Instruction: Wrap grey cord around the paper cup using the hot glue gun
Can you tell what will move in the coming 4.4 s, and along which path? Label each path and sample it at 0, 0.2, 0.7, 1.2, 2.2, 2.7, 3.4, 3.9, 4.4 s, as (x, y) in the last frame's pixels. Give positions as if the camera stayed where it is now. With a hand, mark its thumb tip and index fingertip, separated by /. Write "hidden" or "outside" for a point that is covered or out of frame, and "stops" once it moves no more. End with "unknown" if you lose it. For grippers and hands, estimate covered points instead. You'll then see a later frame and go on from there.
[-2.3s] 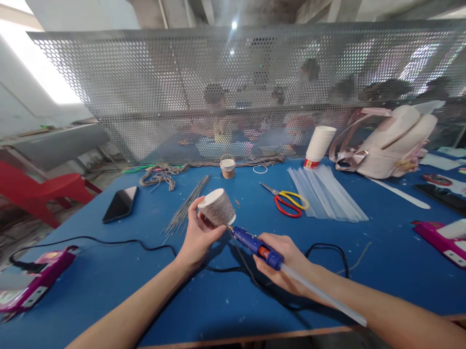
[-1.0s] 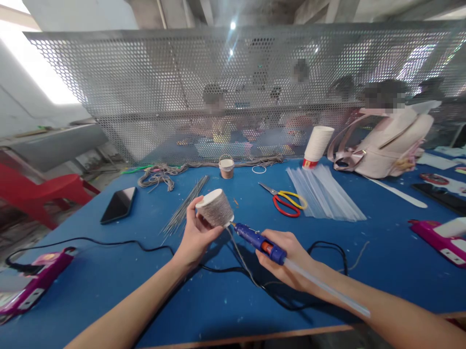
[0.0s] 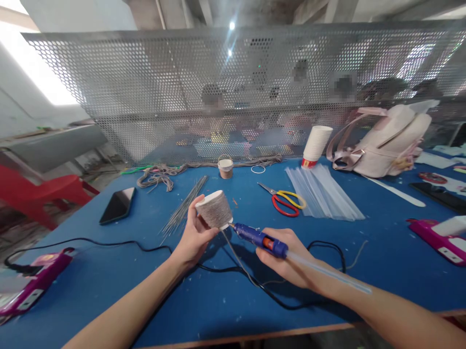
cord-wrapped paper cup: (215, 210) (215, 210) (215, 210) (215, 210) (215, 211) (216, 211) (213, 209) (215, 209) (218, 228)
blue hot glue gun: (261, 240) (262, 240) (264, 242) (260, 248) (260, 248) (264, 240) (259, 233) (254, 230) (258, 225)
left hand: (221, 227)/(204, 198) (222, 227)/(204, 198) (221, 226)/(202, 198) (222, 227)/(203, 198) (223, 228)/(204, 199) (221, 228)/(205, 198) (219, 226)/(203, 195) (220, 226)/(203, 191) (229, 251)/(202, 211)
right hand: (260, 249)/(272, 255) (261, 248)/(273, 255) (262, 252)/(267, 256) (256, 256)/(262, 258) (258, 253)/(268, 257) (261, 247)/(273, 254) (267, 238)/(264, 236) (258, 230)/(247, 223) (243, 262)/(244, 261)

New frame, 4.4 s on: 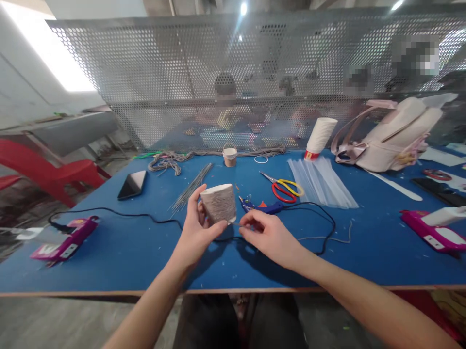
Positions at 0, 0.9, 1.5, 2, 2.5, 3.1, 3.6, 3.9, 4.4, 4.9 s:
cord-wrapped paper cup: (219, 204) (230, 150) (217, 169) (225, 185) stops
grey cord strand: (242, 234) (244, 166) (228, 175) (236, 193) (240, 195) (242, 194) (243, 195) (244, 196) (243, 197) (239, 200)
left hand: (228, 222)/(205, 190) (239, 168)/(219, 140) (223, 177)/(206, 164) (231, 196)/(216, 181) (233, 196)/(218, 182) (233, 196)/(218, 181) stops
right hand: (239, 232)/(240, 231) (244, 168)/(242, 171) (229, 177)/(228, 181) (239, 194)/(238, 198) (240, 195)/(243, 199) (241, 194)/(244, 198) (243, 194)/(245, 198) (243, 194)/(245, 198) (241, 195)/(244, 199) (239, 198)/(241, 199)

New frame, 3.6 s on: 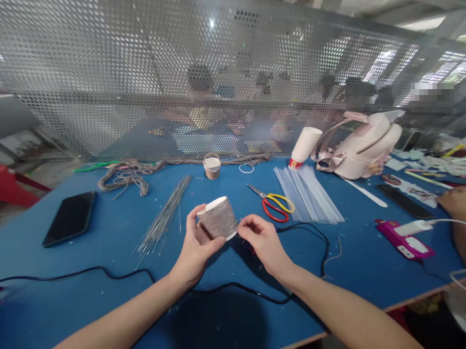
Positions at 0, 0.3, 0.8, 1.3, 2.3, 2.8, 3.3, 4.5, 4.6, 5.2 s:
cord-wrapped paper cup: (218, 219) (219, 219) (221, 217) (218, 218) (213, 213) (196, 197) (190, 200) (199, 216) stops
blue hot glue gun: (249, 235) (249, 235) (249, 235) (249, 235) (249, 235) (249, 235) (247, 241) (249, 246) (248, 246) (245, 253)
grey cord strand: (238, 228) (239, 228) (237, 229) (233, 235) (220, 267) (237, 257) (226, 254) stops
left hand: (225, 237)/(204, 208) (224, 237)/(205, 206) (223, 235)/(206, 201) (225, 234)/(204, 204) (220, 226)/(201, 202) (204, 210)/(191, 192) (198, 215)/(184, 196) (209, 232)/(185, 206) stops
right hand: (238, 229)/(240, 233) (239, 228)/(241, 232) (235, 230)/(239, 233) (234, 236)/(236, 236) (214, 315)/(219, 316) (272, 272)/(254, 266) (271, 240)/(255, 239) (241, 256)/(249, 261) (240, 256)/(249, 262) (241, 260)/(251, 266)

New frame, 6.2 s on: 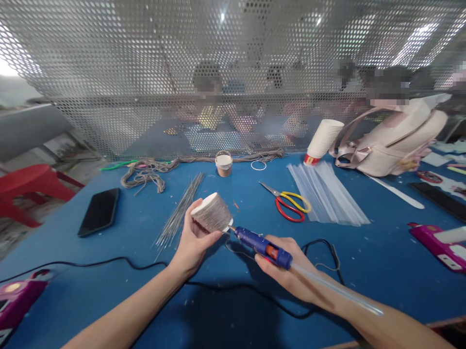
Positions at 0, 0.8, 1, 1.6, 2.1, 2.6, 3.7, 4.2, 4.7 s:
cord-wrapped paper cup: (213, 213) (214, 214) (213, 214) (212, 215) (213, 215) (213, 215) (209, 214) (214, 216) (220, 222)
blue hot glue gun: (264, 248) (259, 256) (264, 249) (267, 241) (268, 242) (269, 236) (260, 211) stops
grey cord strand: (242, 254) (242, 254) (242, 254) (242, 254) (242, 254) (242, 254) (242, 254) (231, 236) (233, 236)
left hand: (221, 231)/(202, 202) (223, 231)/(202, 203) (221, 231)/(202, 203) (220, 231)/(204, 202) (219, 231)/(206, 201) (219, 232)/(207, 200) (217, 234)/(197, 200) (222, 234)/(203, 204) (227, 238)/(212, 208)
right hand: (258, 256)/(272, 263) (256, 264)/(266, 269) (258, 257)/(272, 264) (260, 253)/(276, 259) (259, 254)/(277, 259) (260, 252)/(279, 260) (238, 238)/(231, 224) (234, 240)/(235, 243) (236, 232)/(237, 240)

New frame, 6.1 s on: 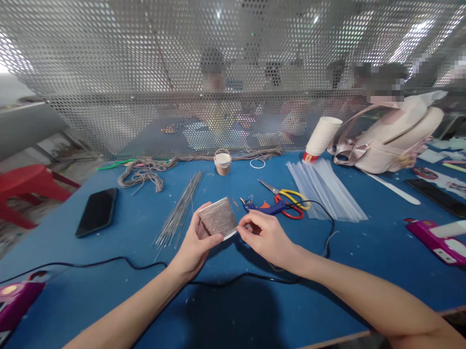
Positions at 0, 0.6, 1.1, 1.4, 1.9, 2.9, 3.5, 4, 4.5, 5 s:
cord-wrapped paper cup: (218, 219) (219, 220) (219, 216) (223, 215) (223, 220) (214, 211) (207, 207) (213, 210) (208, 208) (196, 201)
blue hot glue gun: (260, 208) (260, 208) (260, 208) (260, 208) (260, 208) (259, 215) (285, 191) (252, 221) (241, 295) (257, 290)
grey cord strand: (238, 228) (238, 227) (238, 227) (237, 228) (232, 235) (268, 246) (268, 246) (232, 231) (222, 248) (230, 247)
left hand: (223, 235)/(211, 205) (222, 235)/(211, 205) (222, 232)/(217, 206) (218, 227)/(210, 200) (227, 236)/(211, 205) (219, 226)/(200, 200) (213, 221)/(192, 196) (222, 227)/(198, 202) (217, 222)/(195, 205) (201, 214)/(191, 201)
right hand: (240, 228)/(241, 234) (240, 227)/(241, 233) (239, 228)/(240, 229) (239, 228)/(240, 230) (234, 233)/(235, 238) (277, 215)/(260, 209) (275, 198)/(273, 194) (230, 235)/(235, 229) (231, 317)/(225, 293) (258, 294)/(249, 288)

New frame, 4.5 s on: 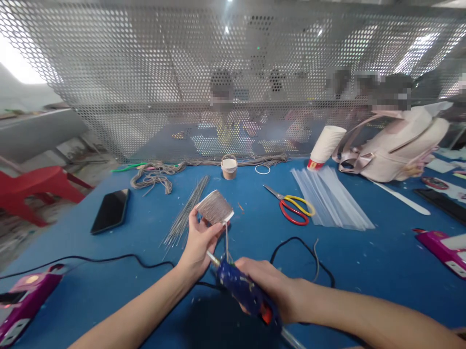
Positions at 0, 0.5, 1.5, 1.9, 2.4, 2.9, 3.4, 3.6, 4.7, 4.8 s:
cord-wrapped paper cup: (216, 209) (205, 203) (220, 212) (220, 212) (219, 212) (219, 213) stops
blue hot glue gun: (248, 293) (265, 288) (266, 255) (265, 256) (269, 251) (268, 252) (271, 243) (269, 248) (273, 241) (273, 242)
grey cord strand: (228, 250) (236, 249) (324, 257) stops
left hand: (224, 223)/(203, 206) (210, 215)/(200, 203) (229, 231)/(203, 202) (229, 230)/(203, 201) (227, 229)/(204, 201) (227, 230)/(207, 199) (226, 230)/(210, 200) (225, 231)/(211, 200) (222, 233)/(211, 197) (221, 233)/(212, 197)
right hand: (237, 316)/(232, 292) (263, 296)/(254, 289) (261, 261)/(271, 267) (262, 261)/(270, 266) (264, 257)/(273, 264) (261, 256)/(273, 265) (262, 252)/(278, 261) (261, 254)/(278, 262) (262, 251)/(277, 260) (262, 252)/(275, 260)

